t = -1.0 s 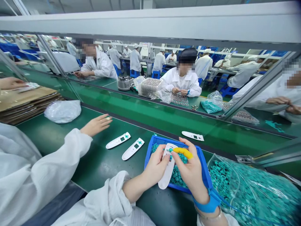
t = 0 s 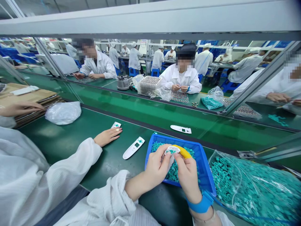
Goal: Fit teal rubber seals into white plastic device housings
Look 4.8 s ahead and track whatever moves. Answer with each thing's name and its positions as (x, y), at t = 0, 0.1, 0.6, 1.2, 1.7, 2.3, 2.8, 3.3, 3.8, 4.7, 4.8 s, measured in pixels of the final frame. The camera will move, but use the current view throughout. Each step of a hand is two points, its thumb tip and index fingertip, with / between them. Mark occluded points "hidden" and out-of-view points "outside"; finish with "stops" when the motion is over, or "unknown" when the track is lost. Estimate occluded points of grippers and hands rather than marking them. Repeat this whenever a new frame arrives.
white plastic housing: (170, 156) (169, 157) (118, 136) (115, 136) stops
white plastic housing: (181, 129) (181, 129) (181, 129) (181, 129) (178, 115) (173, 159) (166, 174) (165, 176) (165, 176) (176, 169) (177, 166)
teal rubber seal: (171, 152) (170, 152) hidden hidden (117, 129) stops
teal rubber seal: hidden hidden hidden hidden hidden (175, 143) (174, 147) (172, 150) (170, 150) (176, 155) (176, 155)
left hand: (169, 152)/(172, 148) (169, 154)/(172, 149) (123, 126)/(121, 125) (160, 119)/(160, 114) (172, 120)/(172, 118) (177, 149)/(181, 143) (174, 154)/(181, 145) (169, 157)/(182, 149) (175, 152)/(180, 149) (172, 155)/(175, 149) (172, 156)/(174, 150)
right hand: (173, 151)/(167, 149) (173, 151)/(166, 149) (178, 152)/(174, 148) (172, 163)/(167, 161) (173, 159)/(171, 159) (180, 146)/(181, 142) (176, 151)/(177, 147) (176, 152)/(176, 149) (177, 153)/(179, 149) (178, 156)/(171, 149) (178, 156)/(170, 150)

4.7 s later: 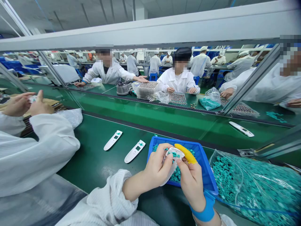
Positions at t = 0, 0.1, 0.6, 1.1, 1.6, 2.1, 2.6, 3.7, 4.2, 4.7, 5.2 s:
white plastic housing: (171, 163) (172, 162) (174, 158) (124, 142) (126, 141) (117, 138) (110, 134) hidden (110, 134) stops
white plastic housing: (135, 151) (135, 151) (135, 151) (135, 151) (135, 151) (128, 141) (121, 135) hidden (121, 136) stops
white plastic housing: (241, 129) (241, 129) (241, 129) (241, 129) (241, 129) (241, 129) (241, 129) (204, 118) (181, 116) (172, 165) (165, 174)
teal rubber seal: (175, 155) (175, 155) (174, 157) (127, 134) (125, 133) (122, 133) (115, 128) hidden (115, 128) stops
teal rubber seal: hidden hidden hidden hidden hidden hidden hidden hidden (178, 149) (181, 148) (173, 154)
left hand: (171, 155)/(174, 150) (172, 156)/(173, 150) (171, 161)/(176, 153) (127, 130)/(126, 129) (129, 143)/(127, 138) (128, 142)/(123, 136) (122, 133)/(115, 129) (196, 128)/(196, 124) (181, 122)/(179, 119) (178, 146)/(185, 148) (180, 157)/(184, 150)
right hand: (177, 156)/(170, 149) (177, 156)/(169, 151) (176, 157)/(168, 152) (222, 161)/(220, 153) (218, 167)/(222, 163) (216, 165)/(223, 163) (214, 161)/(216, 157) unknown

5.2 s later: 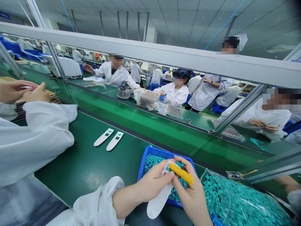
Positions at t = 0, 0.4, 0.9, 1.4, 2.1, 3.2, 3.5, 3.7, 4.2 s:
white plastic housing: (161, 189) (170, 176) (172, 174) (172, 172) (123, 151) stops
white plastic housing: hidden (234, 160) (234, 160) (234, 160) (234, 160) (226, 153) (216, 171) (202, 191) (182, 201)
teal rubber seal: (168, 168) (173, 171) (172, 170) (171, 170) (127, 143) stops
teal rubber seal: hidden hidden hidden hidden hidden hidden hidden (203, 173) (185, 175)
left hand: (177, 173)/(179, 165) (170, 172)/(178, 164) (167, 174)/(175, 158) (166, 174)/(172, 156) (126, 141)/(125, 139) (228, 158)/(224, 153) (209, 178)/(215, 166) (196, 198)/(205, 173) (186, 188)/(189, 165)
right hand: (173, 174)/(173, 160) (174, 173)/(169, 166) (173, 170)/(166, 167) (172, 170)/(165, 167) (162, 168)/(162, 167) unknown

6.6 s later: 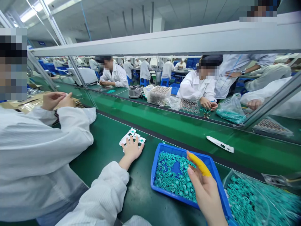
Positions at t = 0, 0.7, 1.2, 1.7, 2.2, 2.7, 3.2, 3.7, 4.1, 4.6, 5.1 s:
white plastic housing: (138, 143) (129, 138) (123, 135) stops
white plastic housing: (220, 144) (220, 144) (220, 144) (206, 136) (191, 138) (180, 175) (177, 179) (180, 182) (180, 183) (180, 179) (184, 173)
teal rubber seal: (141, 141) (131, 134) (125, 130) stops
teal rubber seal: hidden hidden hidden hidden (199, 151) (193, 163) (190, 162) (184, 163) (183, 164) (186, 165) (186, 168)
left hand: (143, 143)/(136, 136) (132, 125)/(124, 118) (190, 131)/(188, 124) (208, 143)/(206, 140) (175, 125)/(181, 129) (188, 162)/(184, 159) (189, 165)/(187, 163) (188, 170)/(191, 166) (188, 170)/(193, 165) (184, 166)/(192, 160) (184, 171)/(193, 161)
right hand: (188, 168)/(188, 155) (168, 166)/(169, 164) (167, 166)/(168, 163) (167, 167)/(167, 163) (198, 151)/(191, 150) (194, 163)/(191, 159) (190, 165)/(190, 162) (187, 165)/(190, 160) (187, 166)/(190, 160) (190, 168)/(187, 159) (187, 167)/(183, 160)

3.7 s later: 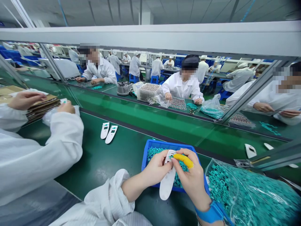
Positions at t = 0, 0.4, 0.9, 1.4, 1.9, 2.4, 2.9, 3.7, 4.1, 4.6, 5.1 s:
white plastic housing: (168, 175) (169, 176) (168, 173) (172, 166) (124, 147) (122, 145) stops
teal rubber seal: (172, 157) (172, 157) (174, 159) (174, 161) (126, 137) stops
handful of teal rubber seals: hidden hidden hidden hidden hidden hidden hidden (203, 174) (190, 171) (193, 166) (183, 162)
left hand: (176, 162)/(178, 158) (176, 163)/(181, 157) (172, 159)/(180, 153) (173, 164)/(180, 154) (127, 137)/(126, 133) (132, 137)/(132, 133) (190, 165)/(192, 163) (182, 159)/(176, 165) (182, 160)/(182, 169) (176, 154)/(170, 161) (179, 156)/(178, 161)
right hand: (176, 158)/(178, 153) (175, 159)/(178, 153) (178, 161)/(175, 153) (175, 160)/(171, 154) (212, 174)/(214, 169) (212, 172)/(212, 173) (197, 165)/(196, 160) (198, 161)/(192, 167) (189, 158)/(184, 169) (191, 152)/(185, 156) (179, 147)/(177, 158)

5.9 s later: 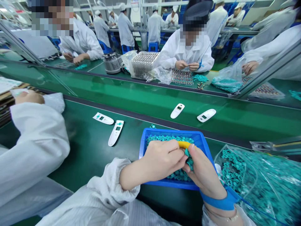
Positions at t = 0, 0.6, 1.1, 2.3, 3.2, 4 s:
handful of teal rubber seals: (189, 160) (208, 170) (204, 168) (196, 151) (198, 146) hidden
teal rubber seal: hidden (182, 154) (179, 152) (184, 146) (184, 144) hidden
left hand: (185, 155)/(178, 158) (182, 150)/(171, 158) (178, 146)/(162, 153) (183, 146)/(174, 153) (187, 144)/(178, 144) (140, 97)/(137, 94)
right hand: (188, 143)/(178, 154) (188, 166)/(197, 165) (182, 163)/(195, 163) (221, 137)/(196, 131) (194, 147)/(200, 130) (222, 140)/(205, 130)

